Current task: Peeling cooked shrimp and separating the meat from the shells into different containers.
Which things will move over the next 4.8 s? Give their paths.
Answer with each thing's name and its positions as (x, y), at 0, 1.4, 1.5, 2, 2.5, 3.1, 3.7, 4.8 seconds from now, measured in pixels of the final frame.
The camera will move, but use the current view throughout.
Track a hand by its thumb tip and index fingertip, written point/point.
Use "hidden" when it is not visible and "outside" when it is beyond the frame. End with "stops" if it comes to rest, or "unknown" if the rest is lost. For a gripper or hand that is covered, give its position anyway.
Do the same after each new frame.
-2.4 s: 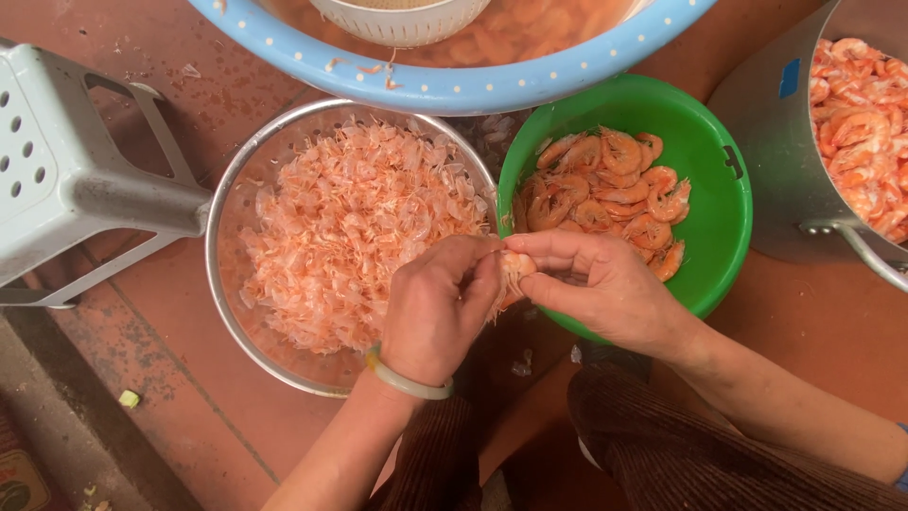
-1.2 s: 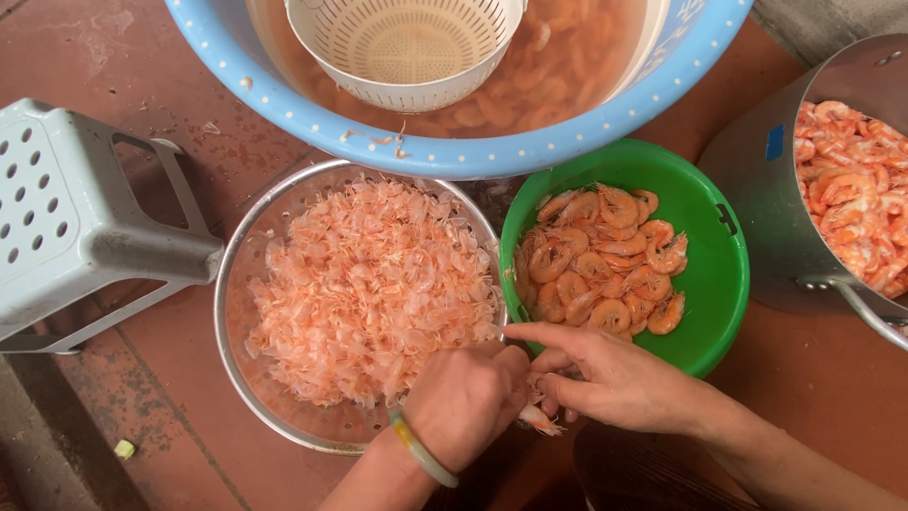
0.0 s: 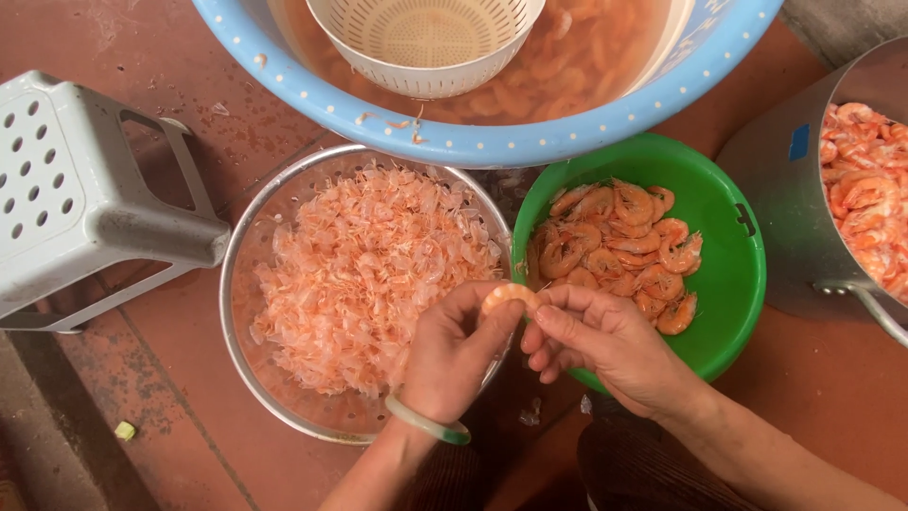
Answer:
cooked shrimp: (511, 294) (495, 320) (502, 330) (512, 311) (570, 304) hidden hidden hidden
cooked shrimp: hidden hidden hidden hidden hidden hidden (561, 299) (543, 333)
left hand: (520, 311)/(527, 303) (499, 331)/(500, 332) (508, 339)/(507, 342) (515, 329)/(512, 350) (526, 329)/(519, 340) (411, 289)/(420, 245) (559, 306)/(559, 303) (527, 335)/(531, 337)
right hand: (540, 320)/(523, 321) (522, 339)/(511, 333) (522, 336)/(512, 324) (526, 342)/(508, 332) (604, 287)/(587, 273) (599, 312)/(577, 294) (572, 290)/(550, 287) (552, 344)/(542, 318)

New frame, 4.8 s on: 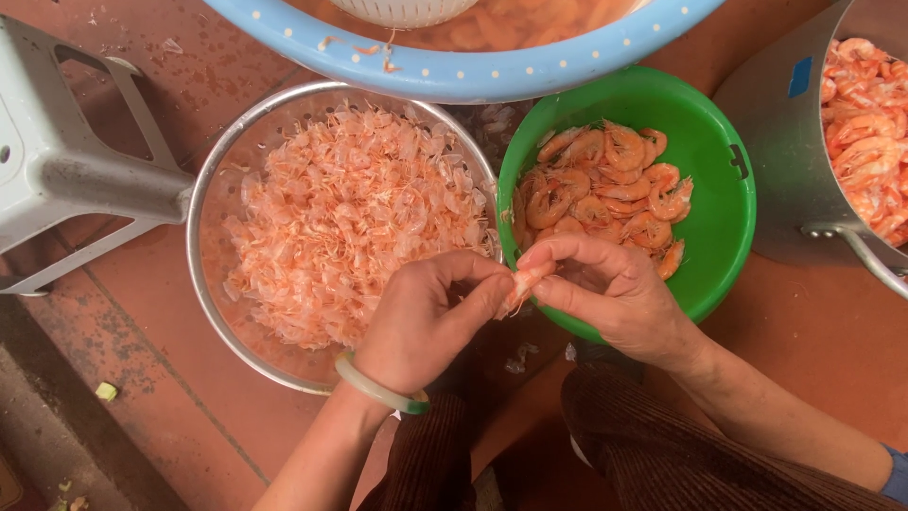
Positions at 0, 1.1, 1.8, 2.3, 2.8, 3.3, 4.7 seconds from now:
cooked shrimp: (525, 281) (514, 258) (492, 279) (490, 283) (488, 295) (485, 307) (482, 275)
left hand: (508, 284)/(512, 286) (503, 259)/(496, 252) (479, 244)/(487, 250) (416, 236)/(418, 234) (504, 319)/(499, 322) (492, 287)/(484, 272) (495, 289)/(486, 295)
right hand: (534, 292)/(524, 266) (510, 278)/(497, 235) (512, 285)/(493, 254) (513, 289)/(485, 259) (519, 324)/(481, 282) (510, 295)/(497, 290) (503, 283)/(494, 270)

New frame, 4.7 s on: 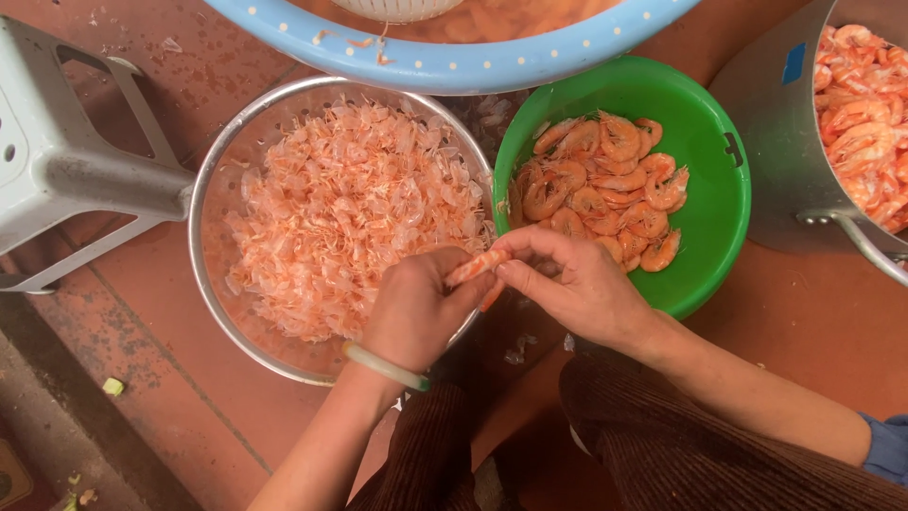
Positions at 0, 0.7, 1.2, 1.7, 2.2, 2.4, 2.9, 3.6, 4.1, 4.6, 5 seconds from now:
cooked shrimp: (480, 265) (627, 165) hidden hidden hidden hidden hidden hidden hidden hidden hidden
cooked shrimp: hidden hidden hidden (564, 247) (532, 256) (529, 263) (519, 283) (517, 242) (508, 261) (510, 263) (516, 269)
left hand: (492, 279)/(484, 285) (502, 258)/(487, 276) (404, 219)/(406, 206) (516, 254)/(513, 242) (476, 255)/(482, 267) (426, 233)/(442, 257) (500, 279)/(504, 298) (507, 256)/(497, 230) (488, 255)/(482, 253) (492, 250)/(490, 251) (503, 250)/(511, 245)
right hand: (501, 273)/(492, 260) (639, 168)/(642, 160) (639, 236)/(630, 219) (577, 255)/(576, 238) (528, 268)/(516, 251) (540, 275)/(526, 253) (535, 287)/(518, 272) (510, 256)/(490, 226) (521, 272)/(497, 232) (515, 276)/(489, 230) (518, 271)/(505, 231)

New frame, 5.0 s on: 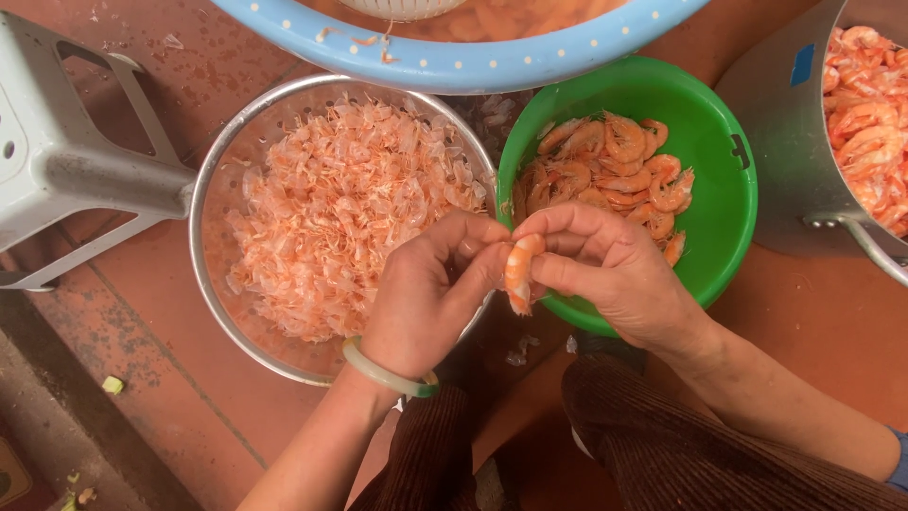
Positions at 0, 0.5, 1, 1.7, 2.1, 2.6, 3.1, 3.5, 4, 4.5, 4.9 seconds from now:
cooked shrimp: (521, 270) (512, 292) (519, 282) (522, 317) (526, 336) stops
left hand: (508, 251)/(516, 246) (487, 254)/(480, 266) (508, 272)/(498, 258) (507, 283)/(501, 276) (504, 292)/(491, 298) (503, 295)/(491, 304) (508, 300)/(497, 301) (510, 304)/(503, 293) stops
right hand: (523, 272)/(510, 232) (517, 292)/(503, 275) (530, 277)/(508, 246) (532, 300)/(500, 253) (532, 311)/(493, 255) (532, 313)/(490, 266) (530, 315)/(487, 274) (526, 315)/(485, 283) stops

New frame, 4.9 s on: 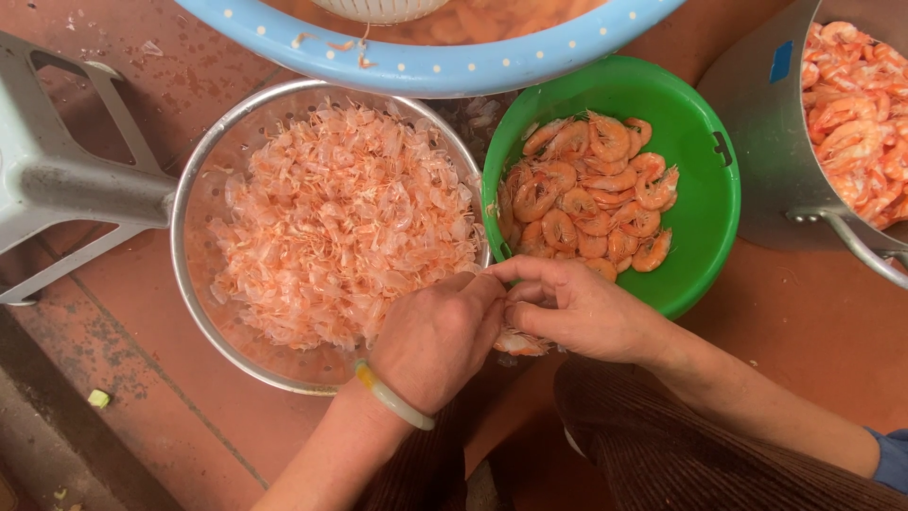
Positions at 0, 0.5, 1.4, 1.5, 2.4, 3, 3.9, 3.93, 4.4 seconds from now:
cooked shrimp: (518, 341) (511, 338) (479, 294) (481, 256) (433, 243) (454, 264) (493, 287) (497, 283) hidden
left hand: (500, 306)/(492, 294) (495, 300)/(491, 289) (462, 274)/(476, 272) (433, 259)/(459, 239) (421, 246)/(429, 240) (468, 270)/(471, 269) (487, 300)/(483, 319) (492, 307)/(490, 323) (285, 245)/(317, 216)
right hand: (511, 318)/(472, 288) (509, 317)/(474, 283) (507, 285)/(494, 275) (513, 255)/(503, 244) (476, 251)/(469, 244) (476, 260)/(470, 234) (484, 263)/(475, 251) (489, 255)/(480, 244) (821, 123)/(839, 99)

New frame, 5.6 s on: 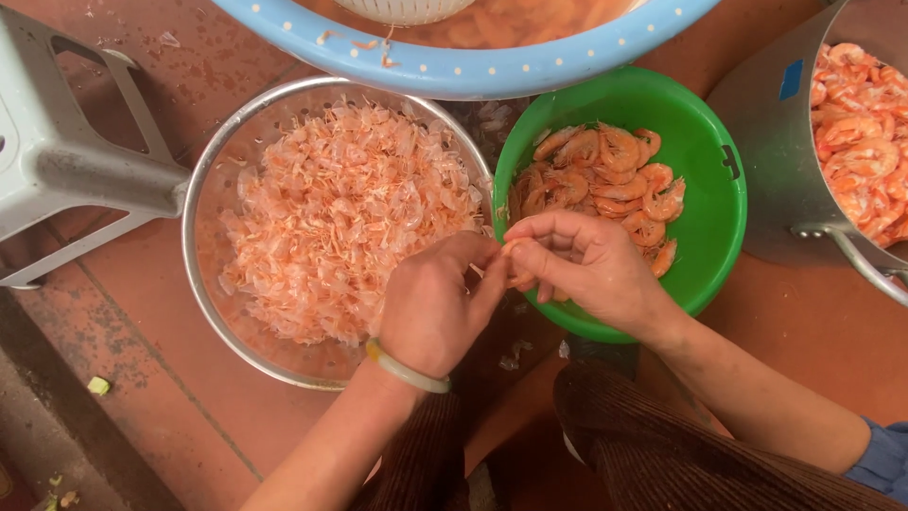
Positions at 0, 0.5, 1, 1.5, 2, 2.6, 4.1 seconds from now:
cooked shrimp: (516, 255) (519, 260) (521, 269) (523, 270) (521, 268) (500, 267) (512, 306)
left hand: (507, 258)/(499, 251) (489, 266)/(490, 255) (467, 254)/(473, 253) (450, 250)/(454, 258) (429, 229)/(424, 263) (479, 252)/(490, 253) (500, 288)/(499, 275)
right hand: (518, 255)/(508, 237) (521, 268)/(511, 241) (527, 278)/(514, 254) (532, 280)/(520, 254) (525, 276)/(513, 262) (512, 277)/(497, 245) (516, 298)/(485, 245)

